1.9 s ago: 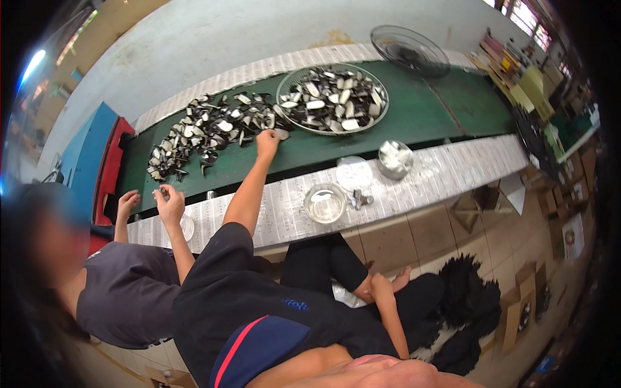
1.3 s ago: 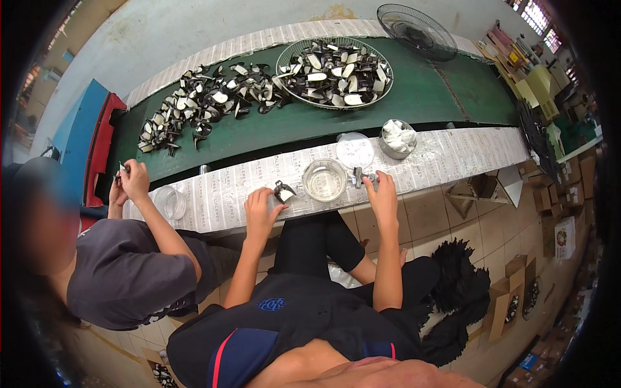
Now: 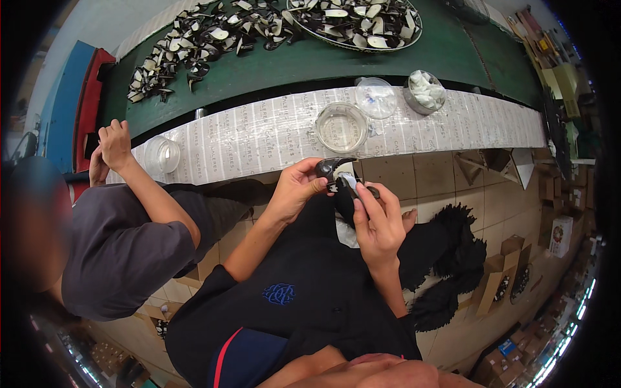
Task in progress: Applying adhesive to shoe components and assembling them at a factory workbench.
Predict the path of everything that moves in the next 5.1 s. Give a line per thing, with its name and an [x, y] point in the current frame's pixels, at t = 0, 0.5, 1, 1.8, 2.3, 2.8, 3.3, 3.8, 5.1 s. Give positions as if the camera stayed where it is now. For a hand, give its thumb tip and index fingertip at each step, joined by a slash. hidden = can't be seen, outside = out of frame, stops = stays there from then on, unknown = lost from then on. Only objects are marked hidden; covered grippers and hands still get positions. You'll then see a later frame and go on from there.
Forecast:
small grey metal tool with white pad: [351, 190] [355, 185] [356, 190] [362, 181] [373, 175] [357, 181] [362, 185] [366, 186] [412, 211]
black and white shoe heel: [335, 171] [340, 170] [340, 171] [343, 175] [348, 174] [342, 172] [345, 174] [346, 175] [373, 238]
left hand: [327, 180]/[331, 165] [335, 184]/[335, 173] [333, 181]/[333, 173] [337, 184]/[339, 174] [338, 184]/[339, 175] [335, 174]/[337, 174] [337, 176]/[338, 176] [336, 175]/[339, 175] [344, 217]/[360, 225]
right hand: [358, 201]/[360, 185] [352, 203]/[355, 188] [353, 207]/[355, 192] [359, 197]/[361, 181] [370, 189]/[375, 173] [358, 195]/[363, 178] [363, 198]/[368, 182] [366, 199]/[371, 184] [418, 210]/[417, 204]

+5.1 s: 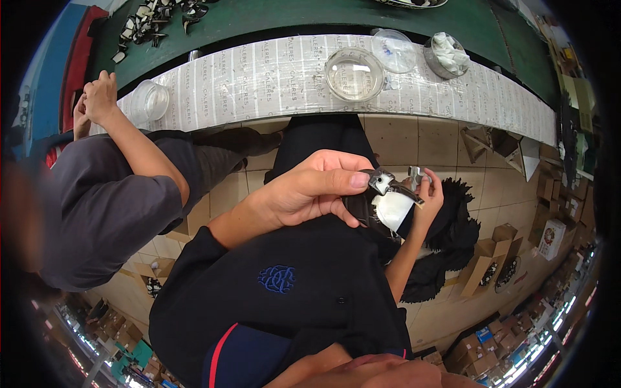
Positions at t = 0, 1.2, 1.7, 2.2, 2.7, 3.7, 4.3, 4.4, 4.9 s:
small grey metal tool with white pad: [416, 178] [391, 255] [398, 241] [392, 233] [394, 229] [393, 176] [394, 174] [392, 173] [406, 166]
black and white shoe heel: [390, 202] [390, 221] [398, 207] [398, 197] [385, 182] outside hidden hidden hidden
black and white shoe heel: hidden hidden hidden hidden hidden hidden outside outside [255, 47]
left hand: [359, 172]/[374, 185] [380, 190]/[391, 201] [387, 179]/[392, 190] [388, 171]/[393, 182] [370, 154]/[378, 167] outside outside outside [243, 42]/[256, 40]
right hand: [426, 177]/[425, 171] [393, 271]/[391, 262] [406, 257]/[400, 241] [402, 249]/[390, 228] [403, 243]/[398, 222] [403, 174]/[401, 170] [402, 171]/[401, 167] [401, 170]/[400, 167] [416, 171]/[415, 164]

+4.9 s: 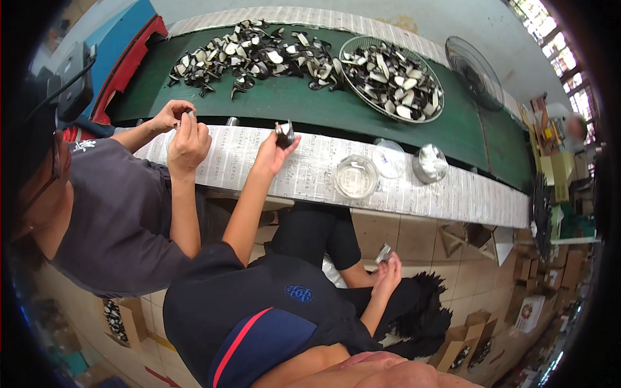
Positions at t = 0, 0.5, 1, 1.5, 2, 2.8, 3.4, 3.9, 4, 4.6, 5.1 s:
small grey metal tool with white pad: [384, 254] [392, 224] [397, 242] [371, 237] [368, 236] [377, 242] [376, 238] [386, 239] [389, 239] [371, 244] [378, 244]
black and white shoe heel: [284, 134] [299, 175] [366, 209] [359, 223] [361, 226] [362, 230] stops
left hand: [276, 127]/[287, 128] [293, 173]/[299, 173] [359, 214]/[363, 205] [353, 229]/[357, 223] [356, 231]/[359, 226] [355, 232]/[359, 228] [358, 235]/[361, 231] [357, 235]/[360, 231] [357, 234]/[360, 230] [359, 228]/[361, 230] [358, 227]/[359, 230]
right hand: [392, 259]/[393, 253] [401, 233]/[403, 225] [397, 258]/[406, 247] [373, 252]/[379, 239] [364, 254]/[370, 242] [377, 256]/[384, 244] [371, 252]/[379, 239] [382, 250]/[390, 240] [384, 251]/[393, 240] [370, 252]/[379, 241] [378, 254]/[386, 243]

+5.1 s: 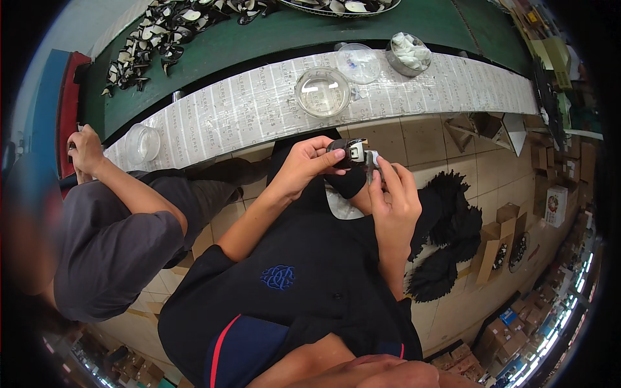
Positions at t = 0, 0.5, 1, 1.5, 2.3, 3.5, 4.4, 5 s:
small grey metal tool with white pad: [372, 164] [400, 161] [389, 174] [392, 173] [393, 170] [404, 157] [342, 149] [348, 161]
black and white shoe heel: [349, 152] [350, 154] [339, 161] [328, 140] hidden hidden hidden hidden
black and white shoe heel: hidden hidden hidden hidden hidden [259, 52] [331, 139] [336, 146]
left hand: [341, 151]/[344, 152] [335, 148]/[344, 152] [324, 162]/[348, 151] [312, 143]/[355, 138] outside [258, 65]/[251, 50] [326, 151]/[328, 129] [328, 156]/[333, 134]
right hand: [375, 176]/[381, 161] [409, 169]/[413, 157] [399, 173]/[398, 168] [401, 174]/[400, 170] [402, 173]/[399, 168] [413, 164]/[412, 157] [349, 169]/[350, 152] [364, 176]/[363, 161]

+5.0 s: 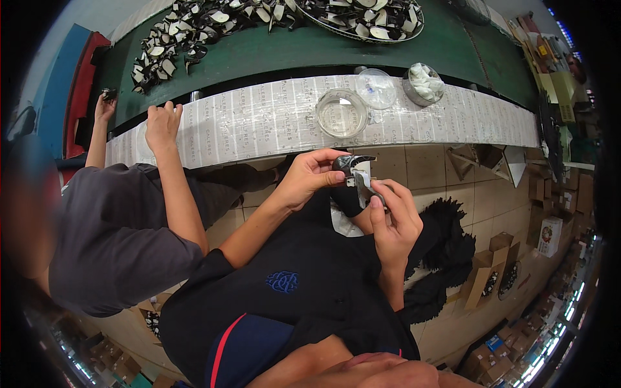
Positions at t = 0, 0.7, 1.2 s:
small grey metal tool with white pad: [363, 182] [364, 177] [378, 175]

